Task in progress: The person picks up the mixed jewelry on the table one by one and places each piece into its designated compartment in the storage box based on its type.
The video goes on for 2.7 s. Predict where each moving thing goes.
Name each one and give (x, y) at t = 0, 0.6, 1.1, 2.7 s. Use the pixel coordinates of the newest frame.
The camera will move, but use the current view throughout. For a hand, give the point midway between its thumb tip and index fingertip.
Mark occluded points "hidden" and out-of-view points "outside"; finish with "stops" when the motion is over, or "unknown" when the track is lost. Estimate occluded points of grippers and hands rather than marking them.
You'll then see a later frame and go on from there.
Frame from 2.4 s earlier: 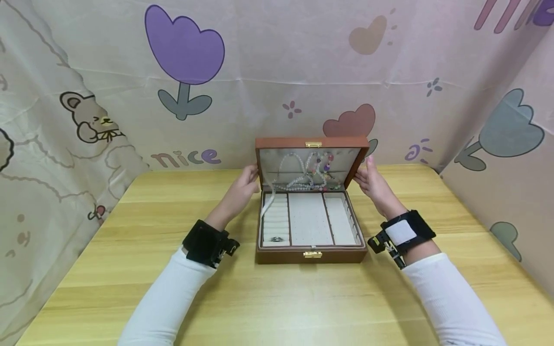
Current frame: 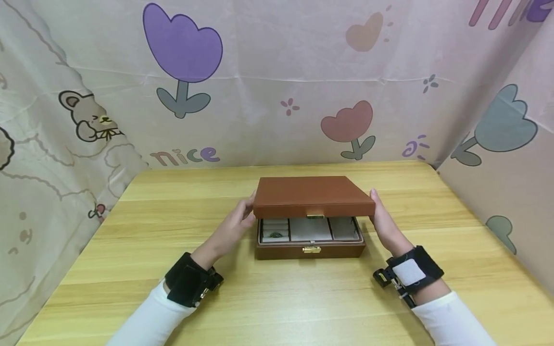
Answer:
brown jewelry box lid: (310, 194) (310, 202) (309, 206) hidden
left hand: (251, 206) (255, 216) (256, 228) unknown
right hand: (363, 191) (361, 201) (357, 205) unknown

